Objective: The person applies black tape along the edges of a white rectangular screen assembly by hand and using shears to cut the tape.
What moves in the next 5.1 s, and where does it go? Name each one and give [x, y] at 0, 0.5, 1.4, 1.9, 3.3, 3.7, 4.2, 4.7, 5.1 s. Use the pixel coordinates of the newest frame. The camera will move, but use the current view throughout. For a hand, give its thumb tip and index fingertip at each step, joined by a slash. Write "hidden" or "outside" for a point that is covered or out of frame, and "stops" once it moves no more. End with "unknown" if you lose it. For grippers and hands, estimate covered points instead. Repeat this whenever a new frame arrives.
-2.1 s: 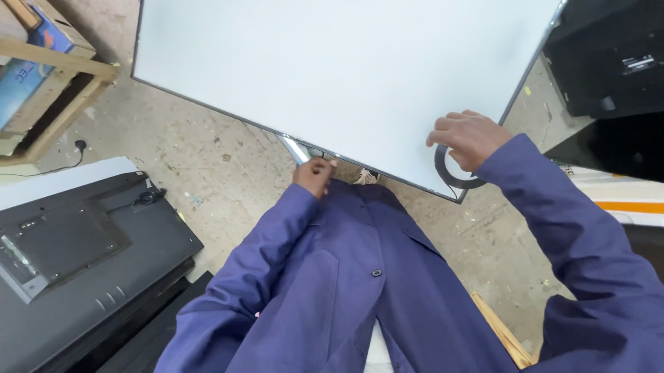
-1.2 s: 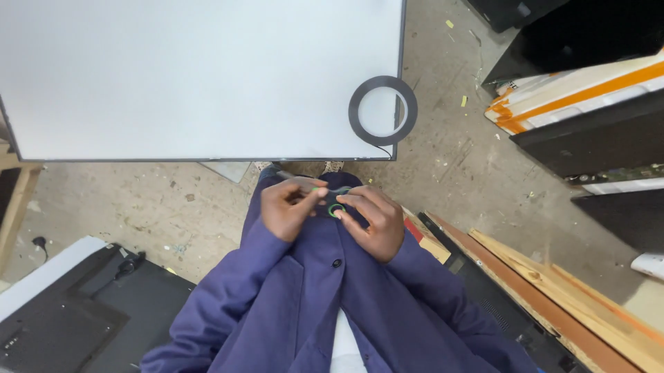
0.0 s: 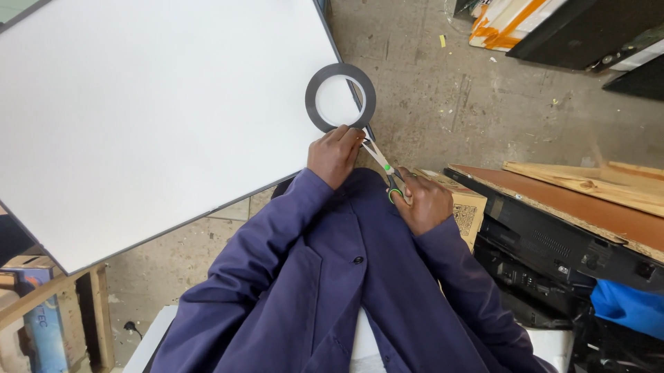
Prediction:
white rectangular screen panel: [161, 98] [161, 98] [161, 98] [161, 98] [161, 98] [161, 98] [160, 112] [182, 94] [168, 96]
black tape roll: [340, 98] [340, 98] [340, 98] [340, 98] [340, 101] [329, 119] [93, 271] [157, 280] [192, 285]
green and black scissors: [388, 169] [383, 161] [382, 156] [401, 157] [420, 112] [398, 129] [416, 56] outside outside
left hand: [360, 139]/[361, 138] [360, 141]/[361, 139] [361, 139]/[362, 138] [358, 137]/[359, 135] [343, 135]/[342, 125] [346, 149]/[335, 138] [76, 286]/[70, 266] [125, 282]/[143, 264] [170, 265]/[197, 277]
right hand: [396, 194]/[400, 168] [389, 185]/[395, 158] [387, 180]/[396, 157] [406, 181]/[414, 159] [396, 128]/[402, 121] [387, 130]/[387, 128] [391, 55]/[400, 57] outside outside

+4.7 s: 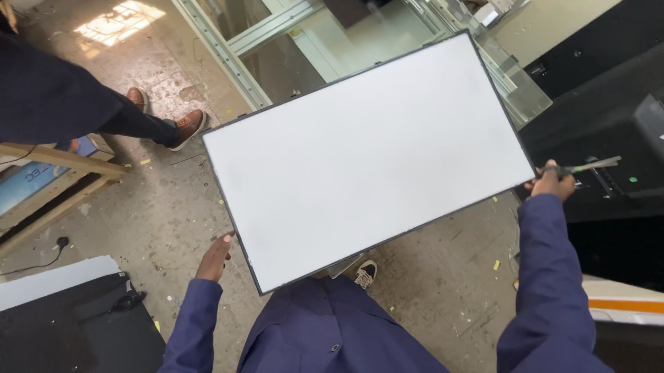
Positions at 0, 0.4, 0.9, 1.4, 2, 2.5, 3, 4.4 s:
white rectangular screen panel: [365, 164] [354, 154] [357, 157] [358, 152] [322, 182] stops
black tape roll: [258, 260] [252, 282] [266, 289] [266, 288] [296, 276] [237, 296] [205, 345] [182, 240]
green and black scissors: [575, 169] [568, 123] [493, 145] hidden hidden hidden hidden hidden
left hand: [226, 237]/[231, 232] [253, 252]/[255, 278] [263, 261]/[265, 273] [265, 269]/[263, 265] [309, 292]/[297, 268] [211, 344]/[218, 332] [189, 343]/[195, 325] [174, 197]/[179, 190]
right hand: [551, 162]/[557, 166] [549, 120]/[548, 124] [492, 157]/[495, 150] [489, 143]/[481, 148] [416, 253]/[408, 251] [235, 327]/[239, 302] [213, 355]/[211, 338] [187, 221]/[187, 220]

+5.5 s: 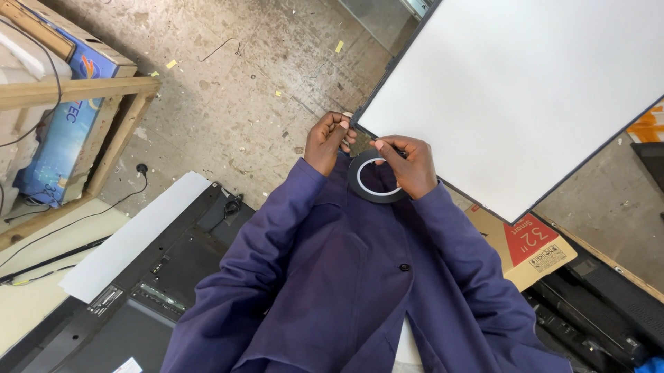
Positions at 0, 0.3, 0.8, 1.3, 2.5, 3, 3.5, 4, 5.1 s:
right hand: [376, 141]/[372, 141] [377, 141]/[372, 142] [380, 142]/[375, 143] [381, 142]/[377, 143] [381, 141]/[376, 145] [381, 140]/[376, 145] [382, 140]/[377, 145] [388, 145]/[387, 146] [419, 181]/[407, 159]

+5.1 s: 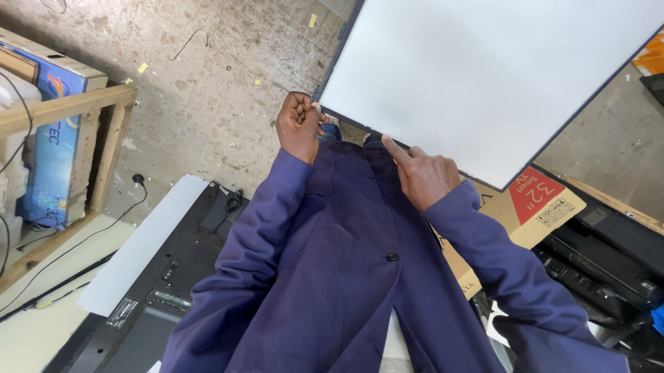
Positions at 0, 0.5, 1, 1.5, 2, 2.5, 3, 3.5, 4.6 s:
left hand: [312, 105]/[314, 109] [312, 104]/[313, 109] [382, 134]/[376, 129] [340, 116]/[333, 106] [304, 95]/[289, 101] [353, 121]/[365, 135] [355, 122]/[366, 134] [353, 122]/[365, 133] [395, 142]/[401, 123]
right hand: [400, 164]/[384, 141] [400, 164]/[384, 140] [403, 163]/[383, 138] [403, 161]/[382, 140] [397, 159]/[381, 137] [427, 180]/[410, 152] [463, 195]/[448, 166] stops

